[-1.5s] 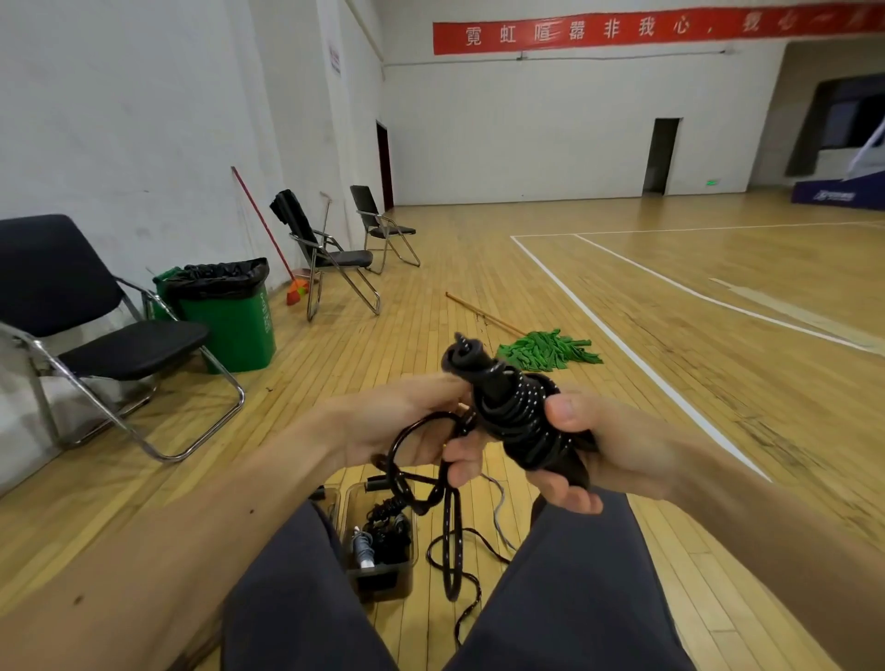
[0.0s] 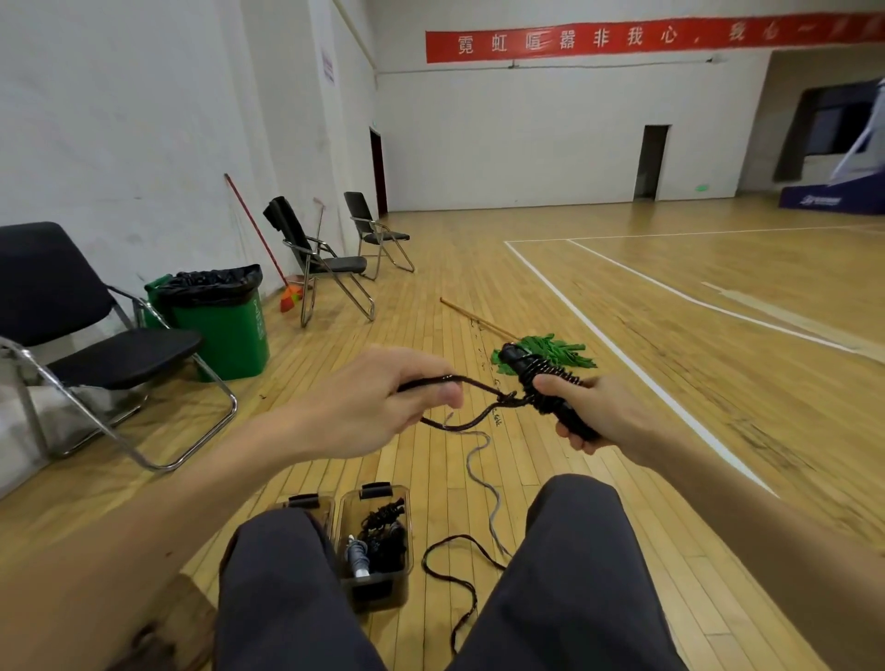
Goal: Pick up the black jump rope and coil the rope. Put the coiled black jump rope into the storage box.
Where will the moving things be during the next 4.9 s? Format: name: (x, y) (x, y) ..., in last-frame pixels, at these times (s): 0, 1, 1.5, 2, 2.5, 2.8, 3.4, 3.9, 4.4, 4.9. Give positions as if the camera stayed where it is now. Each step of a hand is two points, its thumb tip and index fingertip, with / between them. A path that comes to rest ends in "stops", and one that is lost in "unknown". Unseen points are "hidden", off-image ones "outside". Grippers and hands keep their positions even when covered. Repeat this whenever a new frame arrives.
black jump rope: (542, 383) (415, 505) (492, 374) (453, 390) (387, 462) (342, 534) (284, 554) (279, 564) (271, 565) (271, 565)
left hand: (458, 385)/(461, 409) (459, 353)/(430, 392) (433, 383)/(438, 400) (425, 395)/(429, 415) (375, 445)/(365, 487) (339, 506)/(313, 537) (270, 539)/(269, 554) (265, 565)/(261, 574) (426, 541)/(418, 549) (479, 579)/(482, 567)
right hand: (534, 376)/(548, 410) (411, 520)/(447, 540) (503, 362)/(472, 413) (445, 380)/(438, 418) (371, 454)/(380, 469) (345, 504)/(336, 542) (284, 536)/(292, 533) (280, 559)/(274, 555) (456, 530)/(450, 539) (500, 577)/(500, 575)

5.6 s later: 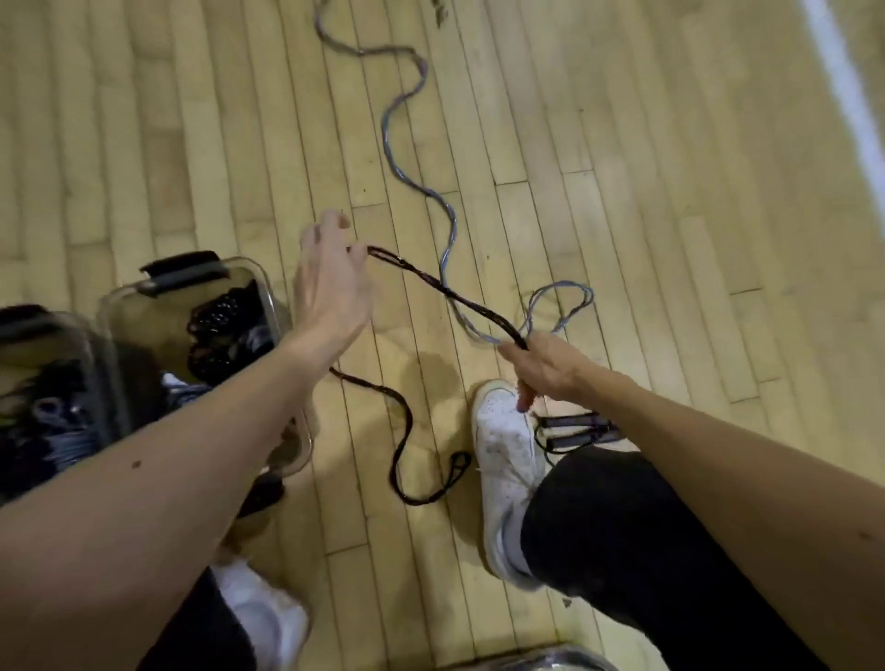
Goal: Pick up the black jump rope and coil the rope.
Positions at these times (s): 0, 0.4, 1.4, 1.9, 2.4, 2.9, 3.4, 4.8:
black jump rope: (445, 291) (557, 277) hidden hidden hidden hidden hidden hidden
left hand: (357, 239)/(349, 222) (633, 601)/(604, 379) unknown
right hand: (500, 338)/(513, 381) (592, 11)/(661, 72) unknown

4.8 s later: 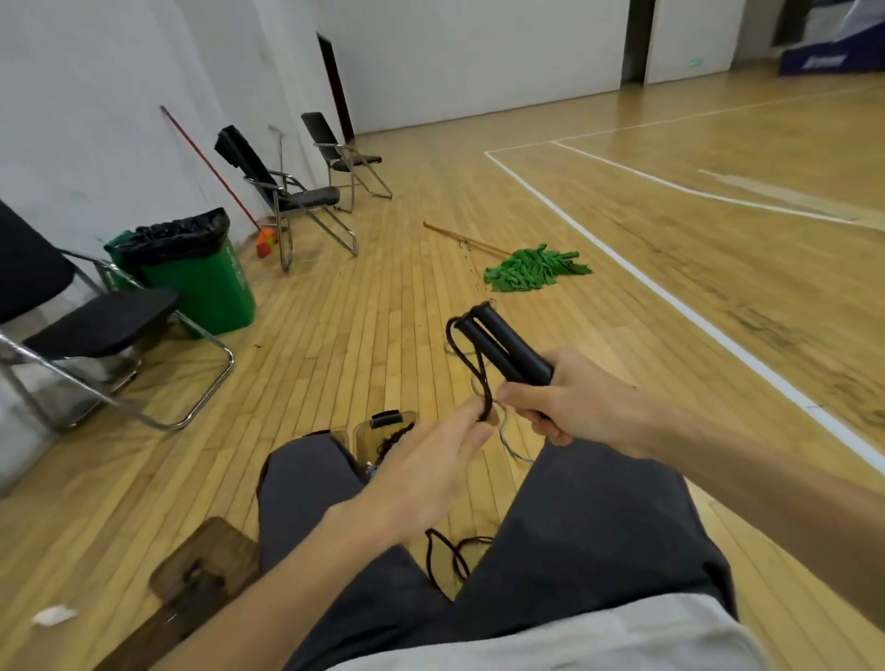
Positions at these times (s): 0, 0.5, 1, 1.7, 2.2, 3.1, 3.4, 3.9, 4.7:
black jump rope: (501, 349) (483, 461) (463, 485) (448, 468) (509, 357) (497, 450) (483, 474) (463, 444) (497, 358)
left hand: (491, 413)/(502, 414) (421, 449)/(450, 441) (488, 442)/(485, 447) (484, 411)/(488, 440) (466, 394)/(476, 418) (494, 417)/(477, 396) (487, 426)/(476, 416) (480, 387)/(464, 407) (490, 379)/(500, 428)
right hand: (493, 391)/(522, 403) (490, 479)/(503, 481) (465, 527)/(525, 512) (454, 430)/(504, 492) (508, 315)/(511, 398) (472, 406)/(529, 475) (459, 424)/(504, 499) (475, 499)/(517, 496) (494, 403)/(519, 418)

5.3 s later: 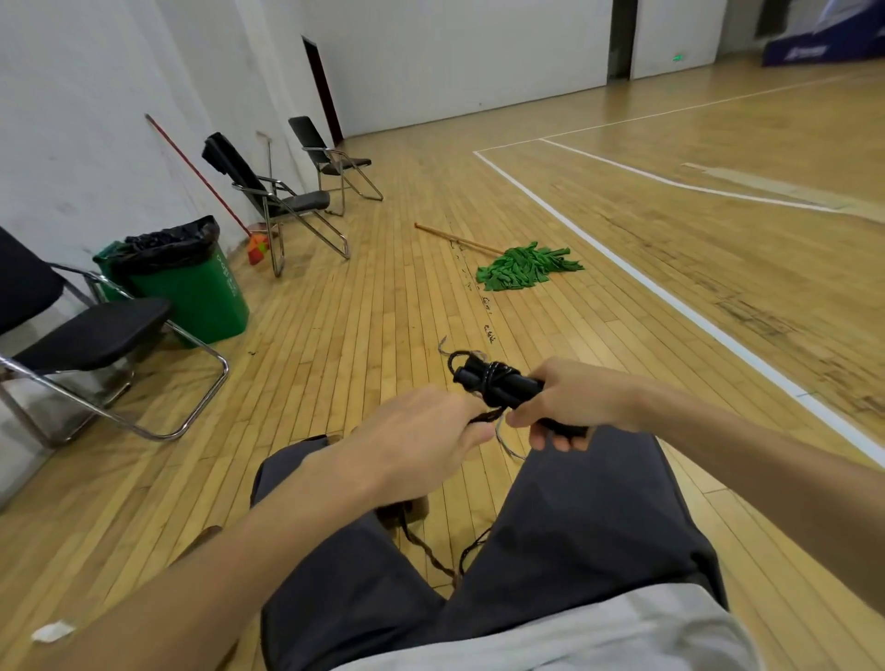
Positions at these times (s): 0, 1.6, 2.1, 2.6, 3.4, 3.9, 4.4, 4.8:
black jump rope: (505, 387) (458, 347) (497, 338) (495, 380) (453, 451) (436, 427) (436, 367) (471, 384)
left hand: (496, 420)/(479, 440) (457, 364)/(473, 375) (498, 386)/(475, 427) (477, 390)/(465, 386) (483, 400)/(478, 417) (467, 363)/(472, 393) (476, 350)/(499, 369) (467, 405)/(493, 423)
right hand: (504, 419)/(510, 417) (464, 410)/(474, 412) (499, 383)/(506, 382) (501, 421)/(506, 415) (488, 492)/(499, 492) (464, 478)/(482, 471) (444, 424)/(445, 415) (471, 427)/(478, 428)

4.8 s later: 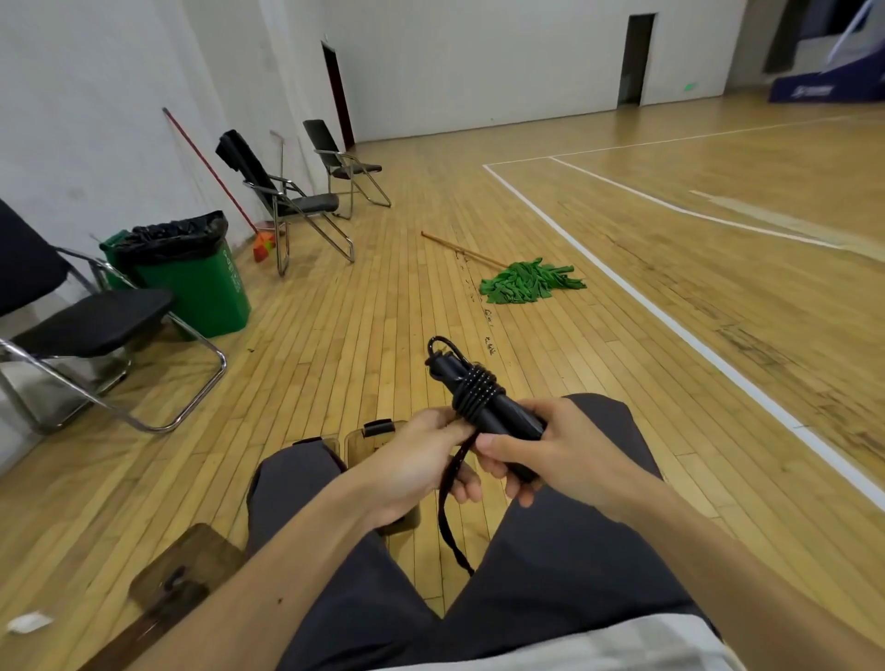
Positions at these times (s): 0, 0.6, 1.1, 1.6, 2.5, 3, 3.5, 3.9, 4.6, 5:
black jump rope: (480, 397) (463, 365) (454, 412) (428, 438) (429, 370) (453, 366) (441, 392) (442, 432) (417, 414) (407, 387)
left hand: (474, 419)/(500, 437) (461, 407)/(458, 418) (445, 408)/(445, 406) (442, 425)/(441, 419) (429, 385)/(439, 406) (436, 398)/(446, 412) (437, 400)/(430, 411) (438, 418)/(439, 424) (433, 398)/(432, 400) (422, 372)/(421, 377)
right hand: (479, 441)/(485, 442) (465, 396)/(476, 387) (453, 433)/(457, 432) (450, 449)/(453, 446) (426, 389)/(428, 381) (446, 389)/(454, 386) (445, 421)/(452, 418) (450, 451)/(453, 447) (434, 434)/(430, 411) (422, 404)/(413, 391)

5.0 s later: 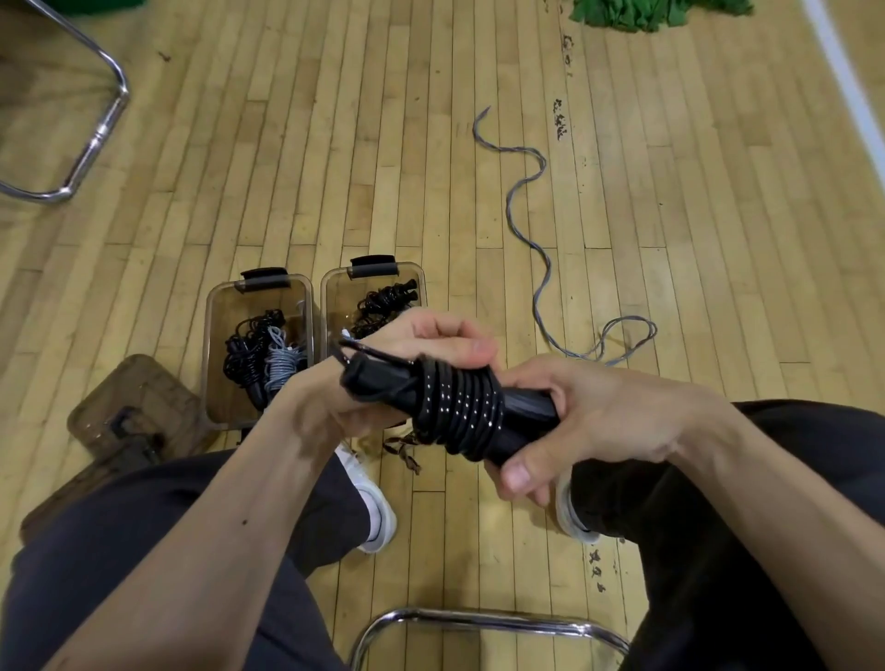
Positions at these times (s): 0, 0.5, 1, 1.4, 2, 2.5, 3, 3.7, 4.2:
black jump rope: (456, 408) (472, 299) (491, 318) (502, 339) (478, 462) (469, 445) (482, 323) (497, 315) (500, 386)
left hand: (499, 352)/(494, 369) (458, 315)/(478, 339) (503, 384)/(507, 384) (494, 373)/(472, 383) (528, 457)/(495, 425) (527, 386)/(527, 386) (465, 319)/(490, 326) (511, 391)/(511, 394) (491, 357)/(491, 386)
right hand: (495, 484)/(477, 452) (487, 360)/(467, 340) (489, 353)/(501, 362) (497, 369)/(521, 368) (513, 498)/(521, 480) (512, 498)/(509, 472) (494, 378)/(467, 359) (500, 338)/(504, 352) (496, 405)/(515, 403)

